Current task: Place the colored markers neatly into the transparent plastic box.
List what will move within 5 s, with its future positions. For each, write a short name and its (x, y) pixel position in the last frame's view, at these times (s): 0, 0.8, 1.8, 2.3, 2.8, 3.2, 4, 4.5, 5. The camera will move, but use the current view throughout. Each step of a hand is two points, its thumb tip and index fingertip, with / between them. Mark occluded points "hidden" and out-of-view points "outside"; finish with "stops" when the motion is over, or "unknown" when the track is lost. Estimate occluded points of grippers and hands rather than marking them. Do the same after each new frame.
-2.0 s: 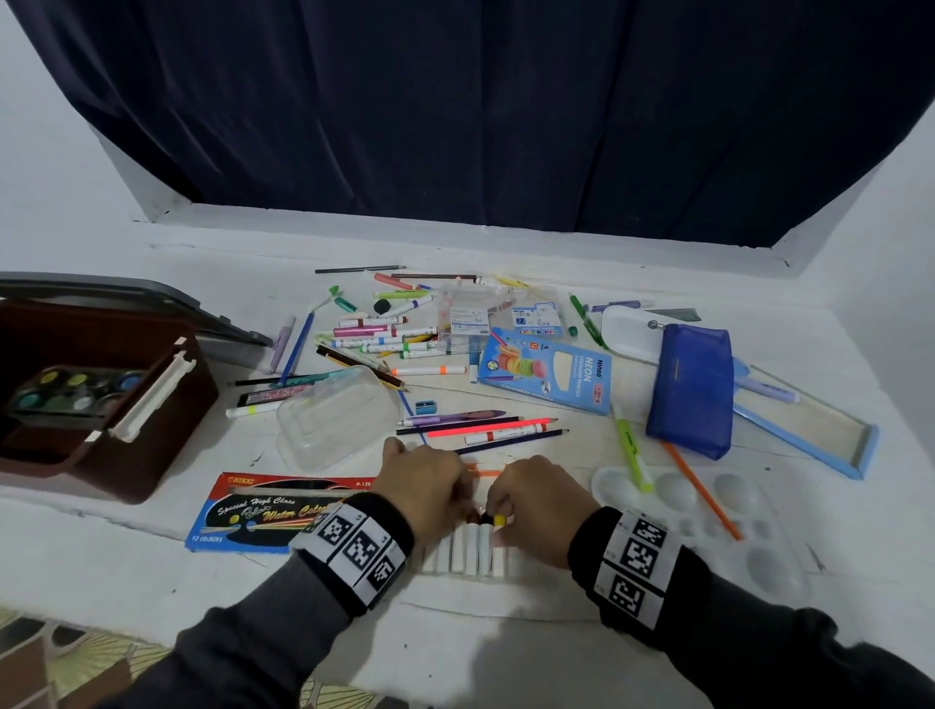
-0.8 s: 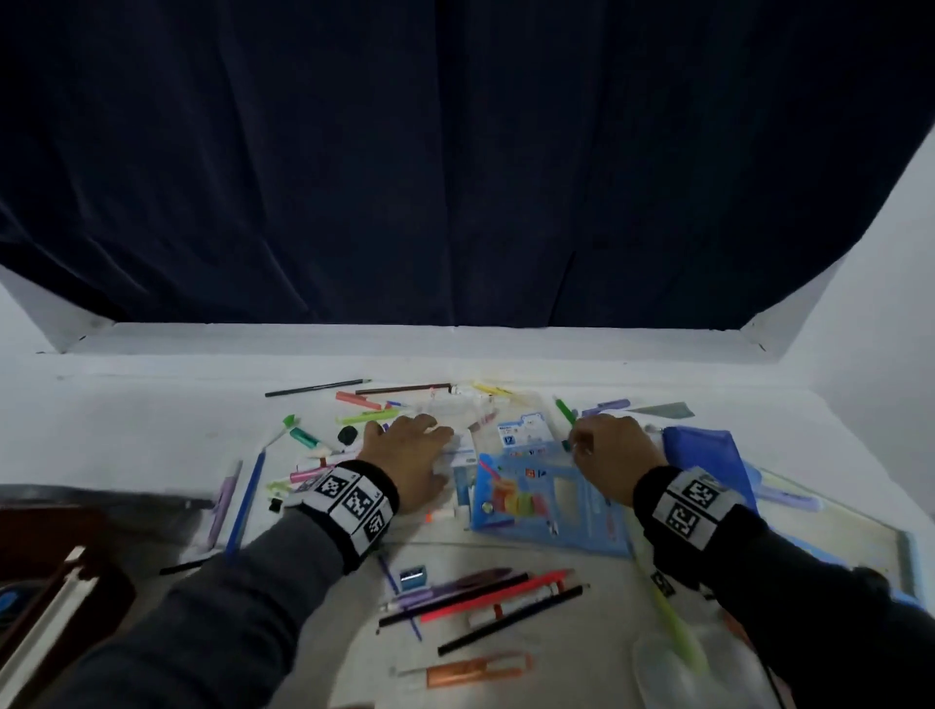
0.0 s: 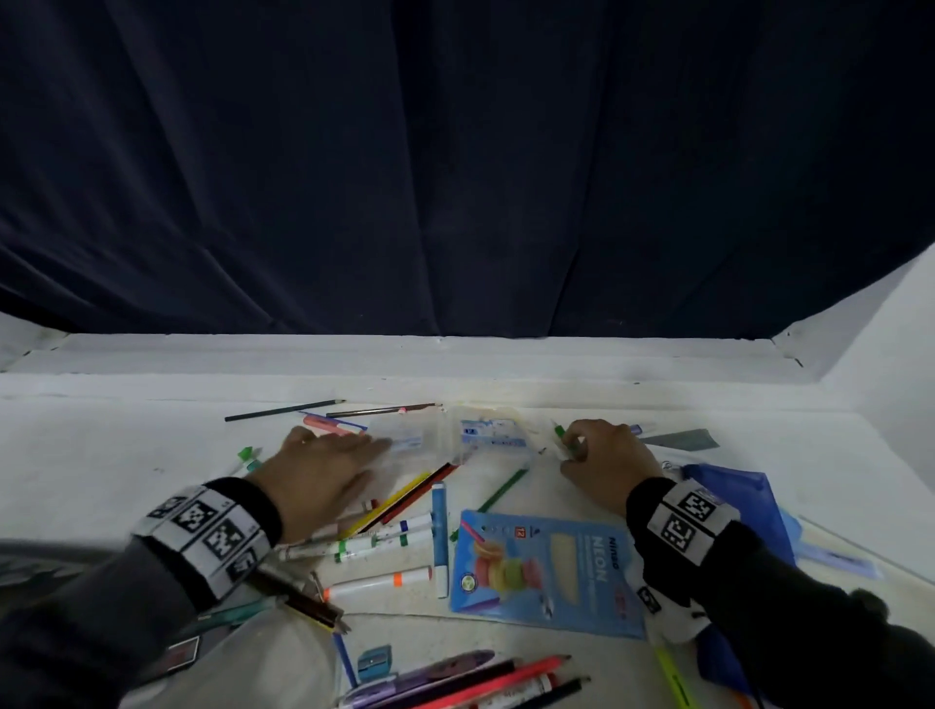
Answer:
dark green-capped paint tube: (564, 440) (565, 633) outside outside outside outside stops
blue pencil case: (742, 512) (742, 512) (742, 512) (742, 512) (742, 512) (742, 512) (736, 556) (732, 530) (655, 547)
small clear labelled case: (405, 437) (380, 444) stops
blue neon pencil box: (548, 573) (548, 573) (548, 573) (548, 573) (548, 573) (548, 573) (548, 573) (548, 573) (502, 563)
left hand: (381, 471)/(395, 439) (323, 539)/(326, 535) outside outside outside outside outside/(367, 672) (470, 670)/(485, 599) (216, 477)/(220, 445)
right hand: (565, 460)/(565, 449) (571, 651)/(554, 643) outside outside outside outside (701, 607)/(703, 560) (689, 620)/(693, 592) (495, 575)/(513, 570)

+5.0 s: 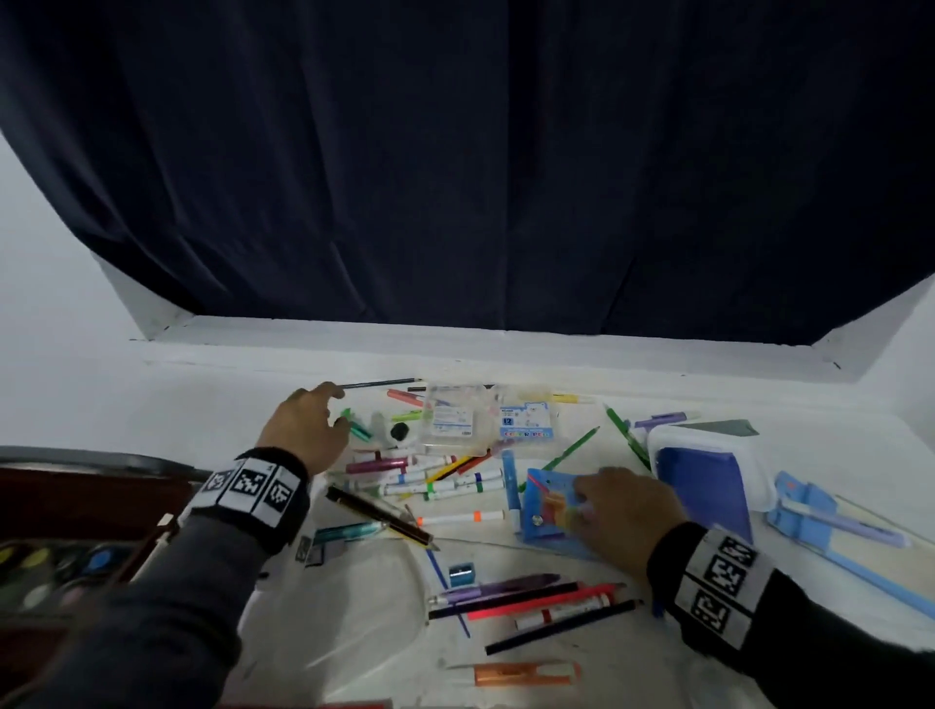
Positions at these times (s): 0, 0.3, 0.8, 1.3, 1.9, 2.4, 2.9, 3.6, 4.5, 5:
light green-capped paint tube: (341, 418) (344, 413) (365, 400) (395, 380) outside outside outside hidden outside hidden
blue neon pencil box: (562, 512) (567, 512) (575, 513) (582, 514) stops
left hand: (343, 417)/(343, 395) (335, 421)/(332, 394) (337, 428)/(344, 421) (407, 390)/(401, 365) outside outside outside outside outside outside
right hand: (565, 505)/(578, 506) (408, 428)/(408, 433) (376, 430)/(376, 427) (478, 420)/(469, 417) outside/(592, 705) outside outside outside outside/(467, 691) outside

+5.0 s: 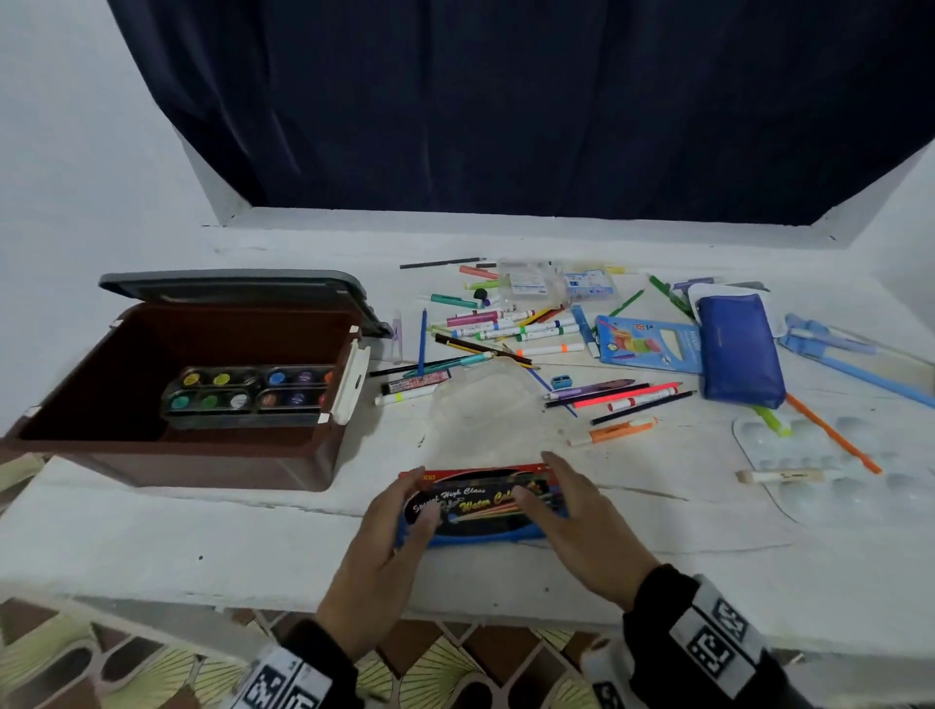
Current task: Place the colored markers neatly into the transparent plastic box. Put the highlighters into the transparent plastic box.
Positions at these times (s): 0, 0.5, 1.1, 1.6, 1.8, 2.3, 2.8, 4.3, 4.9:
water colour cardboard box: (482, 504) (468, 510) (307, 378) (239, 423) (209, 427) (192, 432) (214, 428) hidden hidden
transparent plastic box: (485, 411) (485, 411) (485, 411) (485, 411) (485, 411) (485, 411) (485, 411) (594, 307) (627, 275)
white plastic lid: (735, 294) (735, 294) (735, 294) (735, 294) (735, 294) (735, 294) (735, 294) (735, 294) (697, 311)
left hand: (432, 503)/(430, 469) (409, 508)/(422, 479) (156, 336)/(175, 318) (115, 377)/(146, 370) (119, 383)/(150, 373) (124, 390)/(145, 383) (158, 392)/(179, 380) (624, 342)/(592, 247) (646, 298)/(601, 231)
right hand: (516, 486)/(538, 445) (500, 553)/(486, 457) (310, 415)/(326, 346) (209, 433)/(249, 397) (202, 420)/(244, 419) (198, 406)/(255, 431) (224, 392)/(235, 394) (732, 291)/(730, 291) (705, 295)/(693, 302)

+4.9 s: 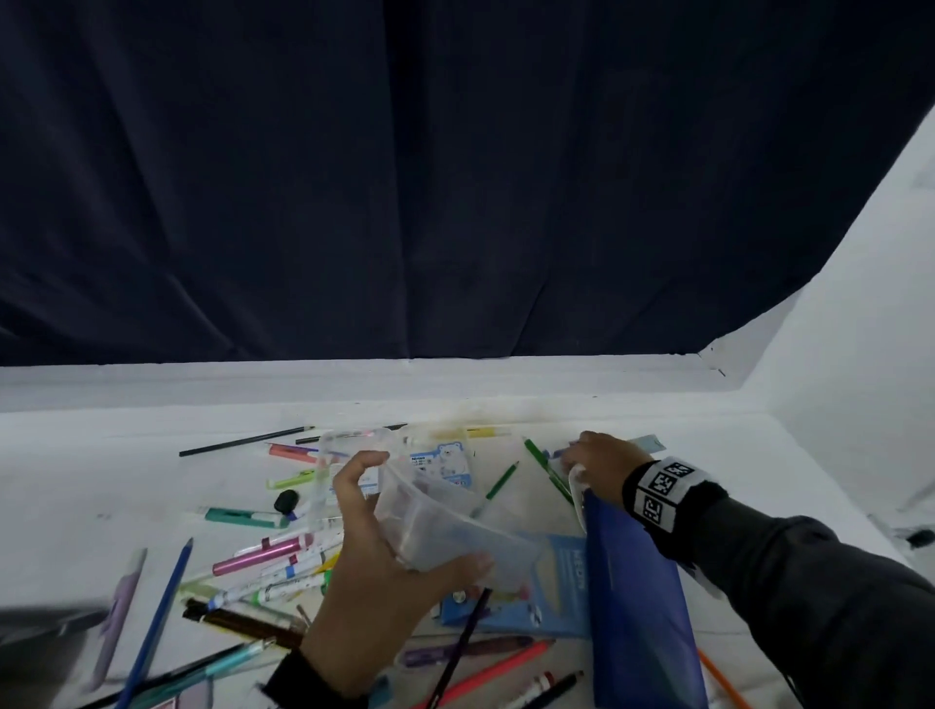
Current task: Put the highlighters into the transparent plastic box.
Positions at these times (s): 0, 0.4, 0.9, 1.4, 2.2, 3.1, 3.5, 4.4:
transparent plastic box: (450, 529) (387, 502) outside outside outside outside stops
white plastic lid: (584, 490) (539, 437) outside outside outside outside stops
magenta highlighter: (260, 556) (260, 556) (260, 556) (260, 556) (260, 556) (260, 556) (260, 556) (280, 549)
left hand: (476, 576)/(405, 460) (396, 558)/(285, 478) outside outside outside outside outside (267, 555)/(262, 549)
right hand: (589, 474)/(578, 478) (584, 425)/(555, 404) outside outside outside outside outside (476, 703)/(458, 673)

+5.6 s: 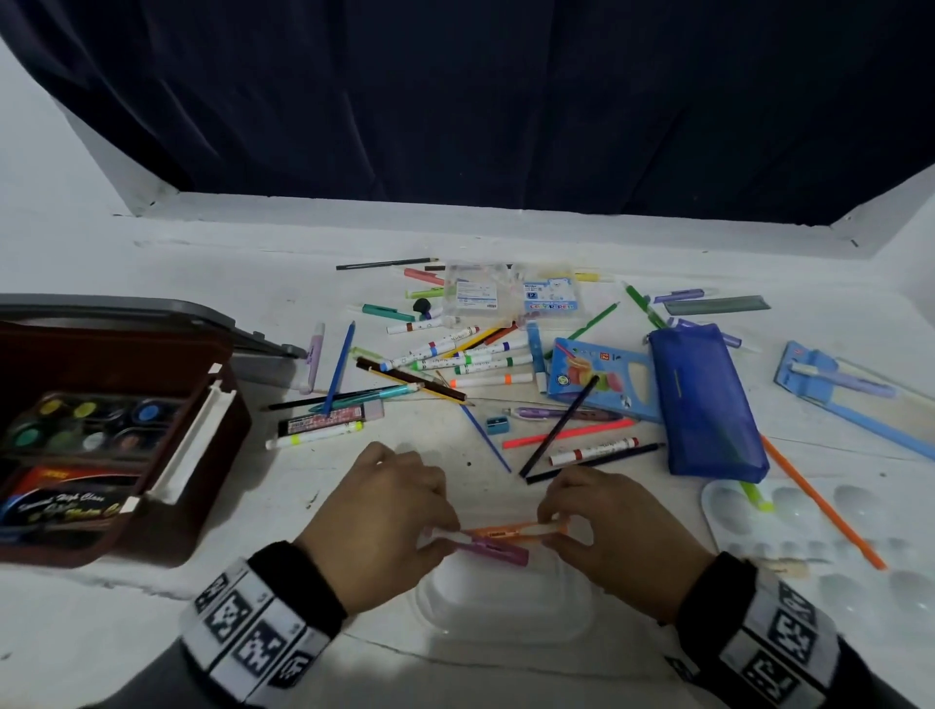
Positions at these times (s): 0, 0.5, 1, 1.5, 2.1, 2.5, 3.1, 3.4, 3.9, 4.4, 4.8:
transparent plastic box: (504, 582) (504, 582) (504, 582) (503, 575) (459, 502) (418, 475) (423, 479) (433, 485) (439, 490) stops
white plastic lid: (504, 592) (504, 592) (504, 592) (503, 585) (459, 512) (418, 485) (423, 489) (433, 495) (440, 501) stops
orange highlighter: (508, 531) (505, 538) (503, 539) (433, 455) stops
magenta highlighter: (485, 547) (494, 551) (493, 556) (432, 465) stops
blue highlighter: (536, 351) (536, 351) (536, 351) (536, 351) (536, 351) (536, 351) (535, 347) (531, 330) (526, 334) (528, 289) (518, 338)
teal highlighter: (389, 313) (389, 313) (389, 313) (389, 313) (389, 313) (389, 313) (389, 313) (389, 313) (389, 313) (401, 303) (411, 295)
left hand: (455, 564)/(449, 550) (458, 566)/(444, 555) (466, 584)/(452, 556) (413, 538)/(436, 534) (385, 452)/(421, 445) (356, 425)/(382, 410) (367, 429)/(388, 410) (369, 438)/(392, 419) (374, 322)/(382, 316) (402, 311)/(408, 305) (404, 297)/(407, 289)
right hand: (535, 539)/(531, 527) (535, 534)/(521, 526) (534, 540)/(522, 520) (571, 518)/(561, 498) (521, 460)/(511, 450) (476, 447)/(476, 439) (536, 372)/(544, 365) (528, 376)/(523, 357) (533, 340)/(537, 337) (542, 297)/(531, 309) (520, 331)/(527, 313)

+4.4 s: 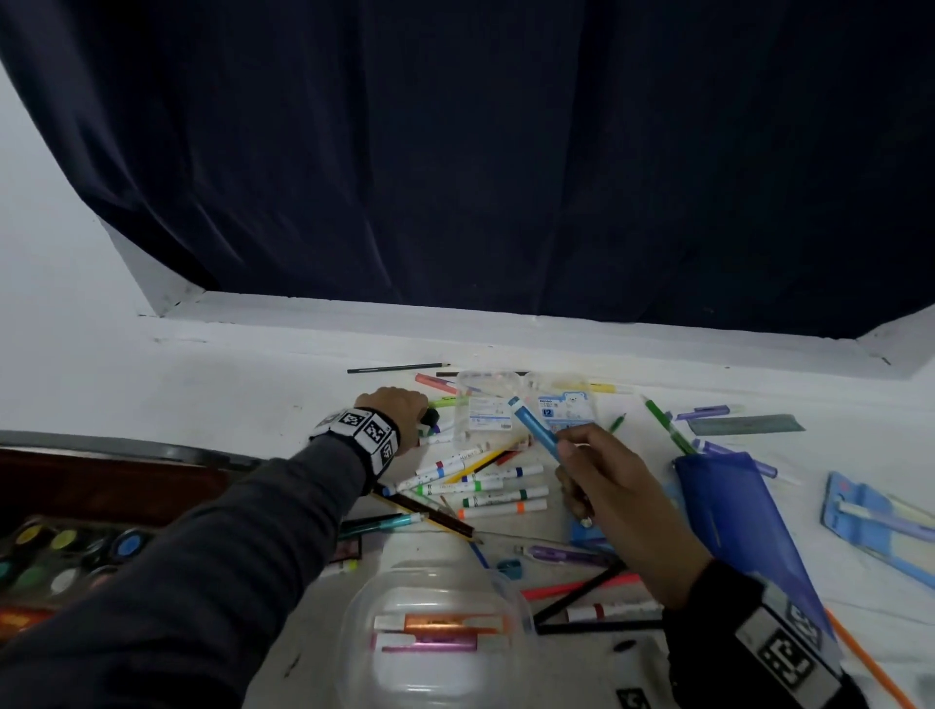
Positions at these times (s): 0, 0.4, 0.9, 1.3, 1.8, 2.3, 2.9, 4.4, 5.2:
blue highlighter: (544, 436) (533, 494) (519, 554) (497, 628) (458, 658) (444, 663) (434, 661) stops
teal highlighter: (410, 417) (420, 409) (414, 451) (369, 649) (407, 691) (440, 684) (432, 686) stops
lime green highlighter: (444, 402) (444, 402) (444, 402) (444, 402) (444, 402) (444, 402) (444, 402) (429, 355) (422, 625)
lilac highlighter: (314, 478) (314, 478) (314, 478) (314, 478) (314, 478) (314, 478) (316, 462) (369, 447) (250, 551)
left hand: (411, 425)/(417, 418) (414, 411)/(417, 401) (423, 425)/(389, 429) (385, 656)/(364, 635) (397, 687)/(407, 663) (411, 675)/(416, 651) (346, 505)/(339, 495) (358, 437)/(354, 419) (222, 564)/(256, 531)
right hand: (559, 443)/(547, 456) (535, 484)/(543, 462) (520, 545)/(536, 537) (516, 626)/(503, 618) (475, 645)/(463, 639) (467, 658)/(452, 658) (461, 571)/(449, 570) (429, 348)/(431, 339) (461, 613)/(432, 613)

